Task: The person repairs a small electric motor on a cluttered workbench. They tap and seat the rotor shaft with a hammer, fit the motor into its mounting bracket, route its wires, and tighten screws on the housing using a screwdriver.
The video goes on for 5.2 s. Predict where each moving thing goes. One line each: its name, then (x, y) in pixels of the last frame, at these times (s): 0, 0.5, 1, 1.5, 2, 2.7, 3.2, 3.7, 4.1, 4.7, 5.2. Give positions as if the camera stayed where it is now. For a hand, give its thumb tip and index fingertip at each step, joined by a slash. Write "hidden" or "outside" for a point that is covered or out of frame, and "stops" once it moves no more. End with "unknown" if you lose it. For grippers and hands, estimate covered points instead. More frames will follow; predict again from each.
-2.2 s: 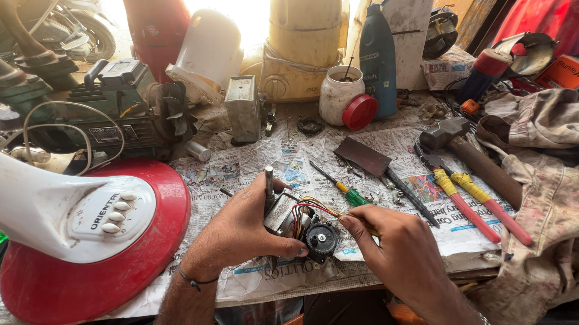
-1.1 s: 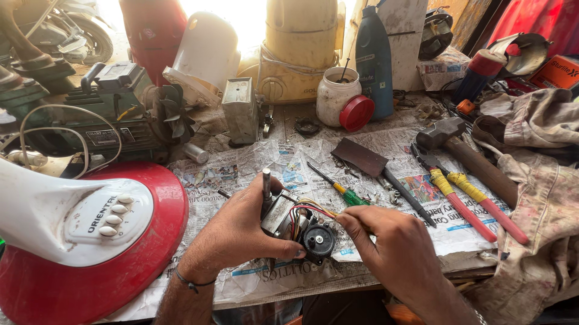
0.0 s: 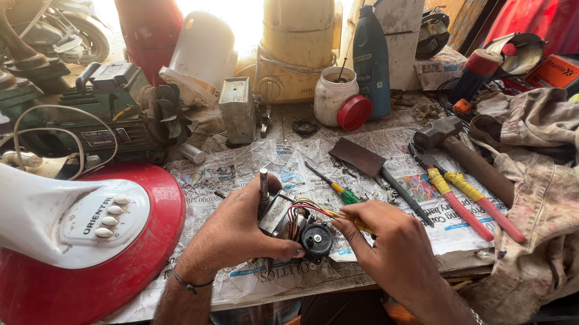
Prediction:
small amber-handled screwdriver: (349, 222) (349, 223) (350, 225) (350, 224) (349, 221) (352, 223) (337, 219) (337, 218) (337, 219) (350, 224) (347, 229)
right hand: (338, 225)/(345, 214) (340, 223)/(343, 213) (340, 224)/(344, 207) (339, 224)/(345, 212) (343, 221)/(348, 215) (341, 225)/(347, 216) (339, 220)/(343, 212) (338, 223)/(342, 212) (338, 220)/(341, 212) (333, 225)/(336, 210) (333, 228)/(331, 214)

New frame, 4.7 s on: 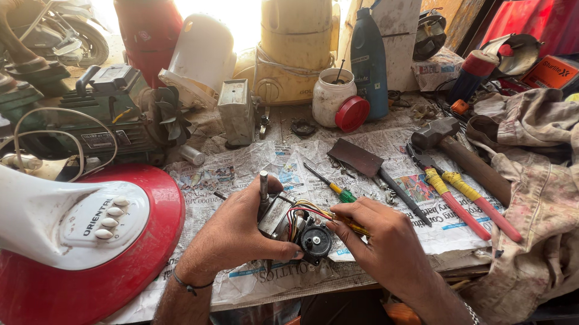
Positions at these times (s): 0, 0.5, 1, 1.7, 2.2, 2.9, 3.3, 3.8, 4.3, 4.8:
small amber-handled screwdriver: (348, 224) (346, 229) (333, 223) (344, 228) (347, 225) (346, 227) (332, 223) (335, 223) (395, 182) (384, 186)
left hand: (296, 253)/(279, 191) (296, 253)/(280, 194) (294, 253)/(278, 191) (293, 253)/(278, 192) (292, 253)/(278, 194) (292, 253)/(277, 191) (292, 255)/(279, 190) (292, 255)/(280, 189) (293, 255)/(266, 187) (272, 254)/(277, 183)
right hand: (332, 225)/(335, 211) (332, 228)/(330, 214) (332, 226)/(321, 214) (331, 230)/(327, 215) (330, 226)/(320, 209) (330, 228)/(327, 217) (330, 222)/(321, 215) (329, 225)/(318, 205) (389, 183)/(392, 174) (378, 195)/(385, 185)

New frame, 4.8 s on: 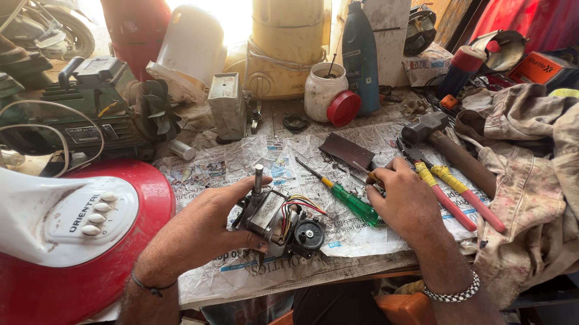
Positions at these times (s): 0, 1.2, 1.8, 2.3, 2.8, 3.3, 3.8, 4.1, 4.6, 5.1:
small amber-handled screwdriver: (375, 181) (319, 267) (307, 259) (341, 247) (337, 254) (336, 252) (319, 250) (319, 250) (316, 252) (318, 257)
long thin metal bolt: (359, 180) (280, 231) (275, 228) (280, 236) stops
left hand: (264, 248)/(269, 178) (271, 245)/(265, 192) (273, 248)/(268, 193) (292, 258)/(256, 167) (292, 250)/(261, 166) (294, 250)/(261, 167) (290, 250)/(259, 172) stops
right hand: (369, 189)/(376, 179) (320, 252)/(302, 235) (292, 245)/(298, 228) (354, 256)/(348, 238) (338, 269)/(326, 243) (339, 266)/(330, 242) (326, 265)/(318, 239) (321, 264)/(320, 244) (321, 269)/(317, 240) (317, 276)/(316, 238)

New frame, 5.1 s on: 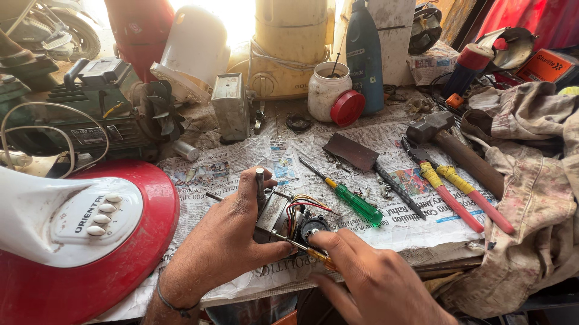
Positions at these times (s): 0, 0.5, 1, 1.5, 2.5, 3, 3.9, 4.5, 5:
small amber-handled screwdriver: (322, 258) (336, 269) (410, 179) (407, 188) stops
green-handled screwdriver with yellow collar: (338, 189) (338, 189) (338, 189) (339, 189) (372, 272) (368, 269) (365, 274) (365, 272) (363, 277)
left hand: (291, 249)/(265, 171) (269, 244)/(241, 204) (276, 246)/(274, 245) (280, 253)/(283, 235) (282, 250)/(286, 234) (282, 249)/(284, 234) (299, 262)/(266, 181) stops
right hand: (321, 277)/(320, 238) (326, 282)/(323, 230) (404, 181)/(417, 155) (346, 212)/(355, 192) (384, 288)/(395, 268) (373, 286)/(385, 273) (361, 283)/(380, 264) (365, 278)/(373, 260) (359, 295)/(373, 261)

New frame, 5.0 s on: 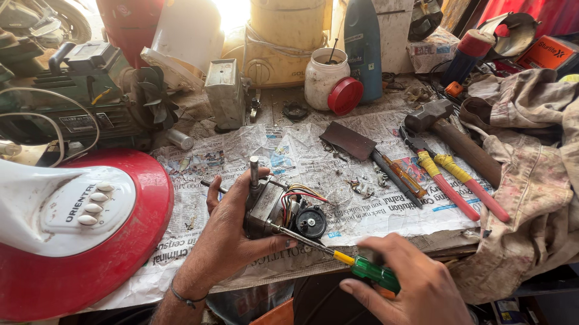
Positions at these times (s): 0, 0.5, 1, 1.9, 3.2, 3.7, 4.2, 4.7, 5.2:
green-handled screwdriver with yellow collar: (358, 265) (361, 264) (360, 260) (358, 265) (356, 264) (355, 266) (357, 264) (352, 270) (343, 278)
left hand: (294, 250)/(264, 171) (295, 250)/(266, 172) (295, 248)/(265, 171) (294, 249)/(266, 173) (289, 248)/(266, 175) (287, 247)/(266, 173) (285, 246)/(264, 173) (284, 249)/(265, 177) (281, 248)/(268, 179)
right hand: (355, 283)/(369, 250) (355, 273)/(369, 254) (360, 271)/(372, 251) (357, 274)/(360, 253) (355, 285)/(365, 250) (349, 279)/(370, 255) (352, 274)/(370, 259) (349, 280)/(364, 265) (339, 288)/(351, 269)

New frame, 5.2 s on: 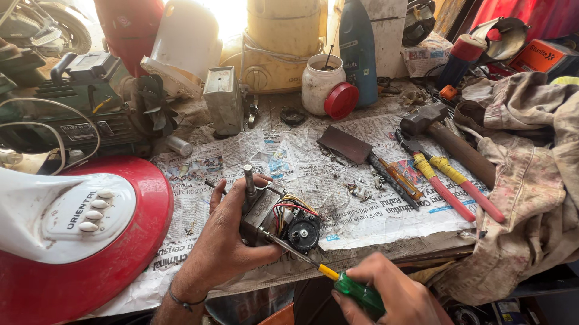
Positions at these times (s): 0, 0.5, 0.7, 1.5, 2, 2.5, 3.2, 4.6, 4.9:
green-handled screwdriver with yellow collar: (342, 281) (336, 288) (333, 289) (338, 287) (347, 271) (352, 256) stops
left hand: (280, 252)/(266, 183) (279, 258)/(266, 185) (288, 259)/(267, 186) (283, 256)/(265, 184) (291, 244)/(260, 182) (296, 239)/(260, 181) (299, 240)/(262, 182) (298, 244)/(263, 183) (297, 245)/(263, 184)
right hand: (339, 292)/(351, 272) (334, 304)/(343, 278) (332, 297)/(334, 271) (335, 301)/(346, 277) (342, 290)/(357, 263) (350, 269)/(363, 248) (355, 264)/(357, 244) (347, 278)/(363, 246) (355, 268)/(360, 248)

